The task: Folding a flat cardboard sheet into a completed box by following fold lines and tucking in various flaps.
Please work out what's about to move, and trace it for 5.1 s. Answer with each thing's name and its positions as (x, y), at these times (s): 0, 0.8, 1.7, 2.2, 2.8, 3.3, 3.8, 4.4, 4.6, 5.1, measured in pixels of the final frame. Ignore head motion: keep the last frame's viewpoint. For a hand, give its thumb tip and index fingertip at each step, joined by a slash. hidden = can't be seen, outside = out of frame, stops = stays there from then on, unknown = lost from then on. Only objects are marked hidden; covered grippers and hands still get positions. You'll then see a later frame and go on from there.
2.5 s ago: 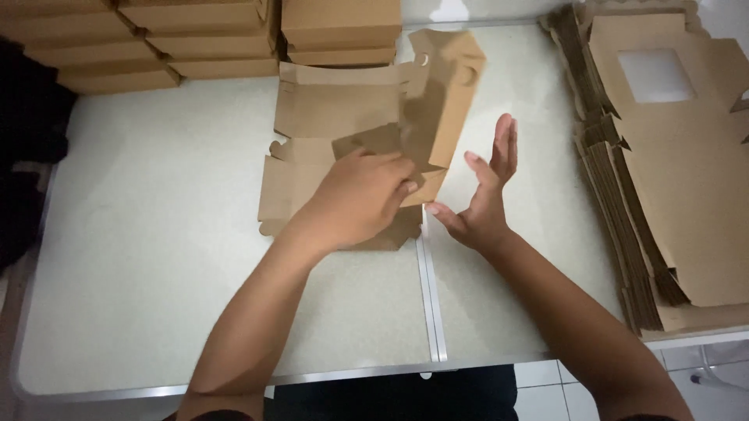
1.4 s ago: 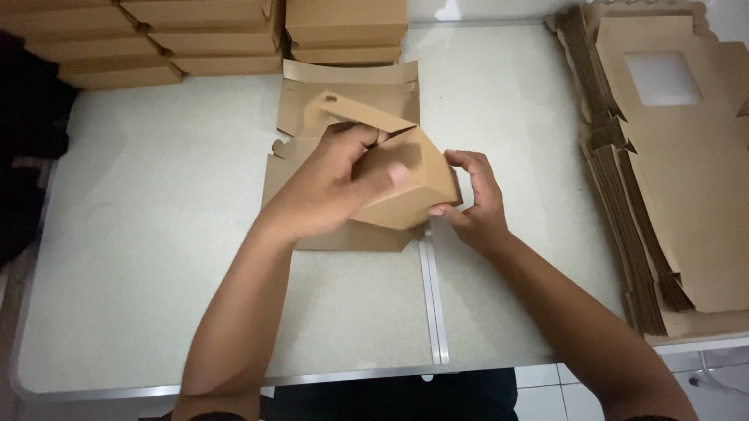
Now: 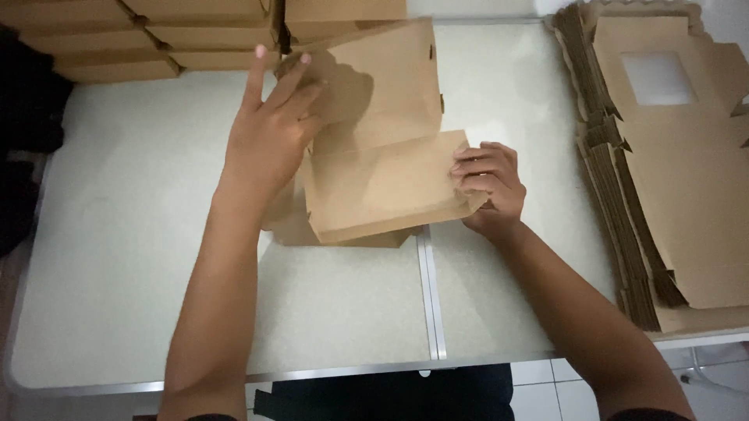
brown cardboard clamshell box: (380, 140) (351, 167) (345, 157) (346, 154) (346, 155) (347, 157) (347, 154) (343, 157) (345, 160) (382, 158)
left hand: (284, 110)/(304, 136) (314, 229)/(308, 230) (295, 219)/(294, 224) (310, 226)/(310, 210) (340, 224)/(327, 206) (302, 227)/(300, 202) (290, 229)/(294, 196) (372, 219)/(374, 216) (370, 231)/(372, 227) (359, 228)/(358, 225)
right hand: (456, 195)/(462, 189) (401, 234)/(405, 227) (388, 208)/(408, 214) (384, 218)/(401, 201) (354, 223)/(376, 205) (392, 221)/(403, 195) (409, 223)/(412, 187) (397, 231)/(399, 222) (402, 221)/(403, 208) (393, 228)/(395, 226)

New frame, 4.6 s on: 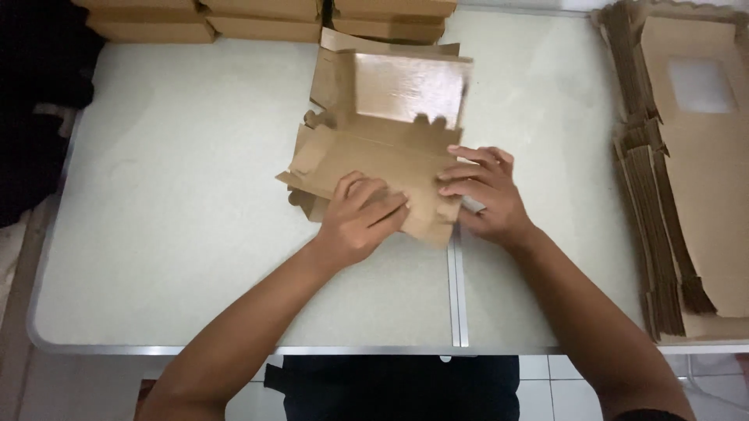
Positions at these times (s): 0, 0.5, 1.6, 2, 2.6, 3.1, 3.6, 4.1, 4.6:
brown cardboard clamshell box: (386, 140) (425, 141) (411, 134) (409, 134) (402, 134) (427, 135) (410, 116) (395, 110) (370, 119)
left hand: (407, 214)/(409, 210) (395, 210)/(394, 207) (376, 219)/(390, 199) (364, 216)/(380, 189) (309, 171)/(326, 135) (344, 191)/(357, 190) (371, 193)/(374, 197) (383, 188)/(385, 186) (375, 184)/(388, 179)
right hand: (437, 207)/(440, 194) (430, 212)/(430, 211) (420, 199)/(400, 197) (419, 208)/(398, 203) (423, 213)/(437, 211) (494, 198)/(504, 195) (430, 192)/(460, 165) (425, 202)/(445, 208) (411, 195)/(426, 193)

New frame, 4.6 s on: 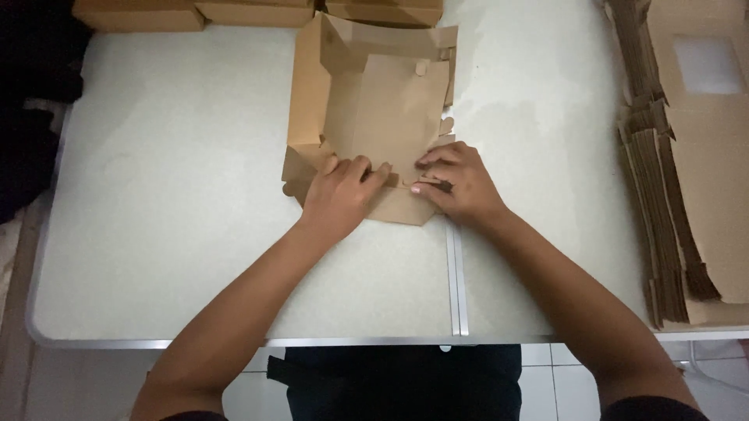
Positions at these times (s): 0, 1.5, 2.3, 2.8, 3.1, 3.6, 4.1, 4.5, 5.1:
left hand: (372, 174)/(385, 169) (362, 203)/(366, 181) (382, 190)/(382, 187) (373, 183)/(370, 180) (381, 188)/(379, 185) (391, 197)/(387, 205) (393, 203)/(387, 204) (394, 201)/(392, 201) (383, 184)/(380, 195)
right hand: (409, 185)/(425, 182) (431, 193)/(426, 162) (396, 199)/(391, 187) (420, 172)/(421, 169) (400, 194)/(406, 194) (400, 192)/(404, 197) (404, 196)/(398, 196) (400, 197)/(389, 188) (402, 196)/(384, 184)

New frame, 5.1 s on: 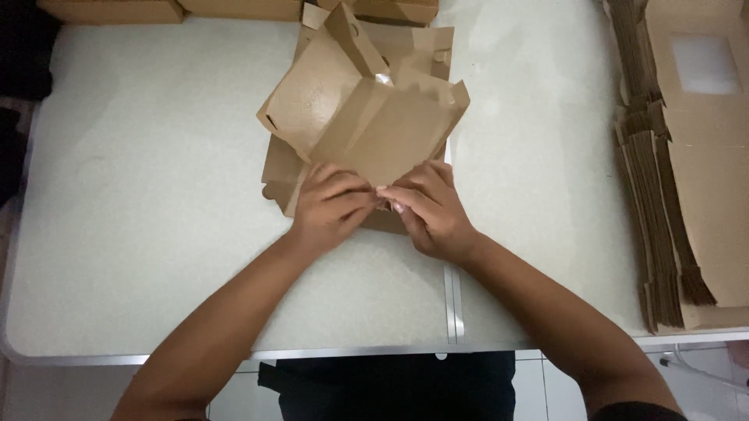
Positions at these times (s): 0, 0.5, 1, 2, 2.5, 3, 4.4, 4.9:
brown cardboard clamshell box: (357, 108) (365, 106) (366, 108) (360, 107) (364, 109) (371, 86) (362, 114) (360, 112)
left hand: (378, 191)/(374, 203) (376, 212)/(378, 196) (378, 211)/(379, 200) (382, 204)/(381, 205) (388, 217)/(378, 218) (349, 177)/(368, 161) (412, 199)/(402, 178) (396, 187)/(388, 185)
right hand: (398, 202)/(379, 191) (388, 211)/(382, 209) (382, 217)/(382, 207) (434, 162)/(442, 136) (466, 130)/(468, 126) (459, 139)/(462, 134) (417, 188)/(415, 190) (412, 188)/(411, 190)

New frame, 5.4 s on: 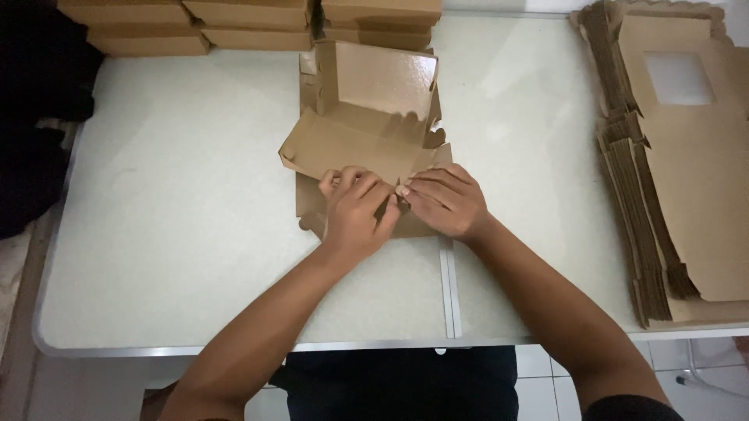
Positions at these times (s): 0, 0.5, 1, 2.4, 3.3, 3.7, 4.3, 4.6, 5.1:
brown cardboard clamshell box: (365, 123) (367, 119) (376, 125) (387, 126) (400, 119) (408, 124) (407, 128) (413, 136) (402, 135)
left hand: (394, 194)/(394, 198) (391, 198)/(394, 192) (399, 205)/(399, 199) (394, 213)/(402, 189) (398, 207)/(378, 168) (377, 176)/(323, 117) (364, 160)/(340, 142) (369, 168)/(329, 122) (371, 162)/(340, 138)
right hand: (401, 189)/(405, 197) (400, 196)/(400, 198) (403, 199)/(404, 200) (402, 210)/(406, 214) (425, 179)/(435, 171) (461, 163)/(474, 150) (466, 156)/(466, 124) (467, 159)/(474, 115) (466, 160)/(461, 141)

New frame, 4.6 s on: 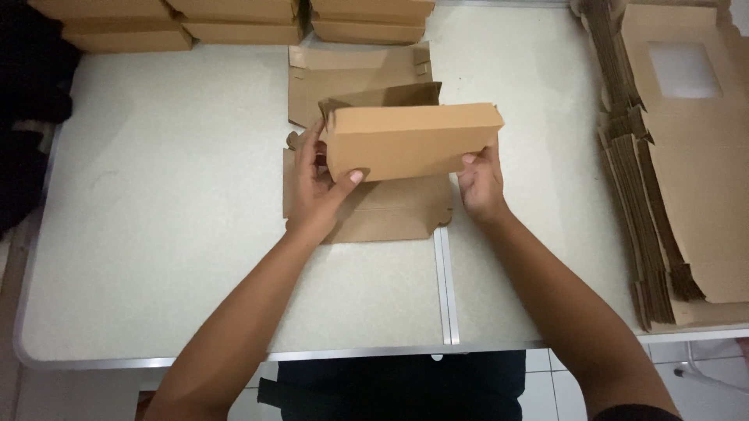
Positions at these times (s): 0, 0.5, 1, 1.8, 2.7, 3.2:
brown cardboard clamshell box: (407, 134) (396, 134) (409, 139) (424, 162) (409, 172) (408, 174)
left hand: (361, 169)/(319, 121) (363, 163)/(330, 137) (369, 184)/(332, 167) (389, 206)/(339, 183) (369, 192)/(334, 176) (356, 186)/(330, 166)
right hand: (464, 158)/(472, 111) (463, 158)/(457, 138) (477, 149)/(467, 123) (518, 152)/(496, 124) (497, 159)/(480, 134) (487, 155)/(472, 132)

